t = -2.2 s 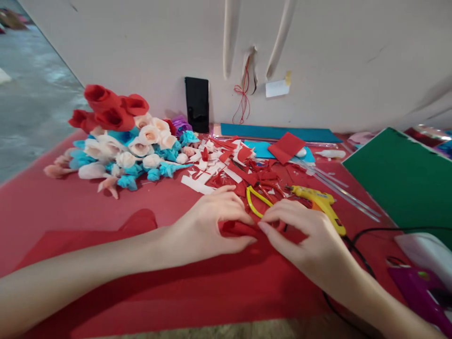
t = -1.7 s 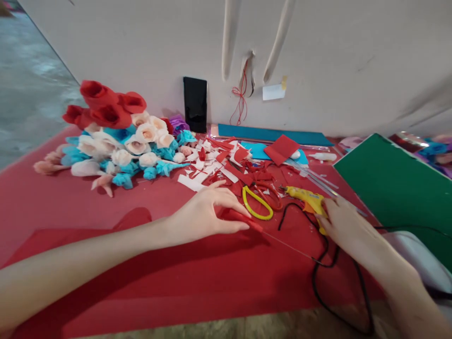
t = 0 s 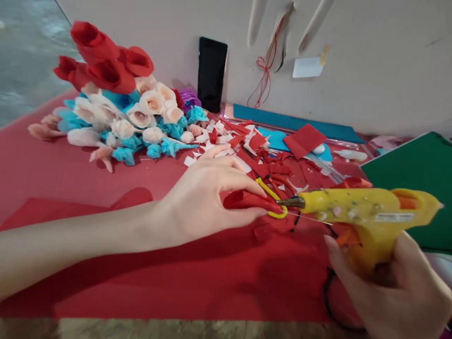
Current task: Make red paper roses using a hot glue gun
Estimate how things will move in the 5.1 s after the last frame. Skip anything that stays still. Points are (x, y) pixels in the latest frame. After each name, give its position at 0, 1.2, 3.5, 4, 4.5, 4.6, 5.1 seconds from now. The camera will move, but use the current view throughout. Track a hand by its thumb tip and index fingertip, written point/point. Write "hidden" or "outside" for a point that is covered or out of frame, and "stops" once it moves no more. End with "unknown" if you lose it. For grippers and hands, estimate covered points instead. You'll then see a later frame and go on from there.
yellow hot glue gun: (371, 218) (371, 222) hidden hidden (390, 228) (394, 224) (354, 195)
left hand: (267, 209)/(267, 199) (266, 212)/(267, 205) (267, 214)/(267, 208) (267, 215)/(270, 205) (269, 219)/(271, 208) (269, 221)/(271, 209) (263, 211)/(262, 203)

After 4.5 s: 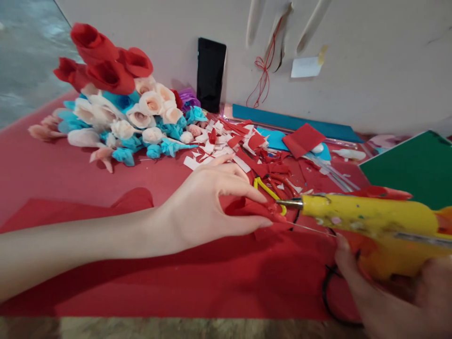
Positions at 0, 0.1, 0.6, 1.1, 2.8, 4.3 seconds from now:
red paper rose on wire stem: (249, 208) (249, 207) (247, 201) (252, 188) (259, 211) (251, 212)
yellow hot glue gun: (385, 226) (389, 221) (353, 194) (363, 207) stops
left hand: (267, 218)/(269, 207) (268, 220)/(269, 208) (261, 210)/(260, 203) (265, 199)/(258, 193) (274, 225)/(266, 216) (274, 228)/(279, 214)
right hand: (334, 233)/(388, 274) (339, 226)/(395, 266) (335, 204)/(347, 207) (294, 233)/(292, 224) (303, 152)/(306, 151) (359, 181)/(349, 195)

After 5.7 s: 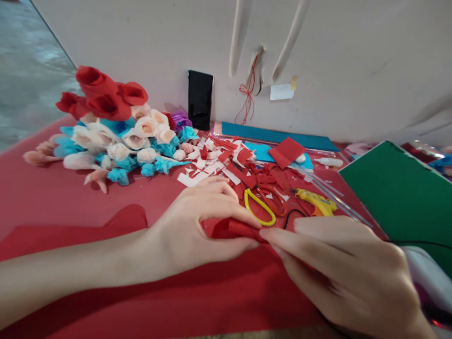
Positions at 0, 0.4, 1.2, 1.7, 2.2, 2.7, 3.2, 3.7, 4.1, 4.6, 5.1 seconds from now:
red paper rose on wire stem: (232, 229) (233, 226) (234, 220) (232, 219) (255, 204) (261, 191) (261, 190) (260, 195) (260, 195) (258, 189) (257, 188)
left hand: (251, 234)/(258, 226) (249, 236)/(259, 220) (254, 232)/(261, 212) (244, 228)/(257, 208) (249, 221)/(254, 195) (252, 216)/(254, 211) (249, 212)/(251, 212) (248, 217)/(252, 215) (249, 217)/(251, 216) (247, 208)/(245, 207) (253, 213)/(251, 202)
right hand: (288, 242)/(276, 252) (292, 260)/(263, 242) (286, 255)/(260, 224) (268, 228)/(262, 224) (261, 223)/(260, 226) (253, 216)/(254, 214) (250, 218)/(257, 215) (257, 214)/(266, 226) (257, 212)/(274, 228) (252, 216)/(249, 217) (249, 214)/(246, 213)

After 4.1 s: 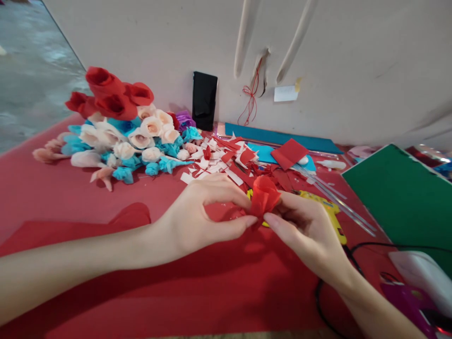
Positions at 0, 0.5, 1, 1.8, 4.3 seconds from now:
red paper rose on wire stem: (264, 196) (262, 190) (262, 189) (261, 185) (284, 158)
left hand: (253, 217)/(255, 217) (252, 209)/(250, 207) (257, 214)/(256, 203) (250, 204)/(248, 190) (198, 215)/(198, 217)
right hand: (262, 213)/(278, 229) (256, 216)/(254, 217) (253, 214)/(250, 213) (254, 213)/(250, 194) (281, 167)/(276, 174)

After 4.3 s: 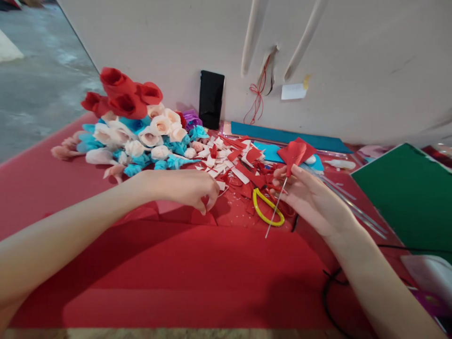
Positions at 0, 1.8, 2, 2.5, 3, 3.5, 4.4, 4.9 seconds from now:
red paper rose on wire stem: (294, 156) (242, 193) (257, 182) (268, 175) (271, 174) (290, 173) (283, 196) (276, 199)
red paper petal: (201, 218) (213, 208) (227, 196) (236, 186) (238, 184) (245, 179) (258, 189) (258, 198)
left hand: (207, 212)/(206, 214) (203, 205)/(212, 210) (207, 216)/(218, 212) (211, 217)/(222, 222) (207, 218)/(213, 225) (244, 196)/(252, 179) (260, 199)/(274, 188) (267, 219)/(282, 191)
right hand: (291, 165)/(286, 172) (244, 210)/(239, 219) (259, 195)/(253, 205) (269, 186)/(266, 196) (272, 185)/(268, 195) (289, 191)/(282, 202) (256, 212)/(267, 212) (260, 210)/(269, 214)

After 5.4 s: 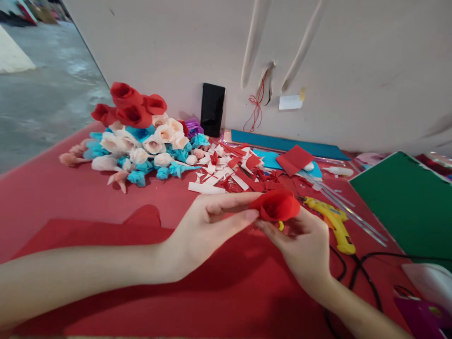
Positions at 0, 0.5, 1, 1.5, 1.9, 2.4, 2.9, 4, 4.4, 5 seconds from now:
red paper rose on wire stem: (278, 206) (281, 199) (274, 209) (264, 188) (257, 182) (267, 190) (252, 236) (254, 244) (253, 235) (260, 242)
red paper petal: (262, 205) (262, 198) (257, 210) (250, 191) (247, 185) (259, 194) (250, 240) hidden hidden hidden
left hand: (259, 216)/(270, 196) (256, 210)/(268, 189) (268, 231)/(268, 203) (259, 207)/(262, 188) (257, 200)/(260, 182) (243, 187)/(263, 174) (258, 252)/(284, 221) (255, 249)/(265, 259) (251, 243)/(264, 248) (252, 249)/(262, 240)
right hand: (255, 218)/(265, 219) (253, 216)/(259, 215) (251, 221)/(259, 221) (248, 221)/(254, 201) (255, 215)/(252, 200) (272, 211)/(265, 206) (266, 249)/(264, 242) (274, 254)/(274, 252) (273, 248)/(272, 247) (272, 247)/(269, 242)

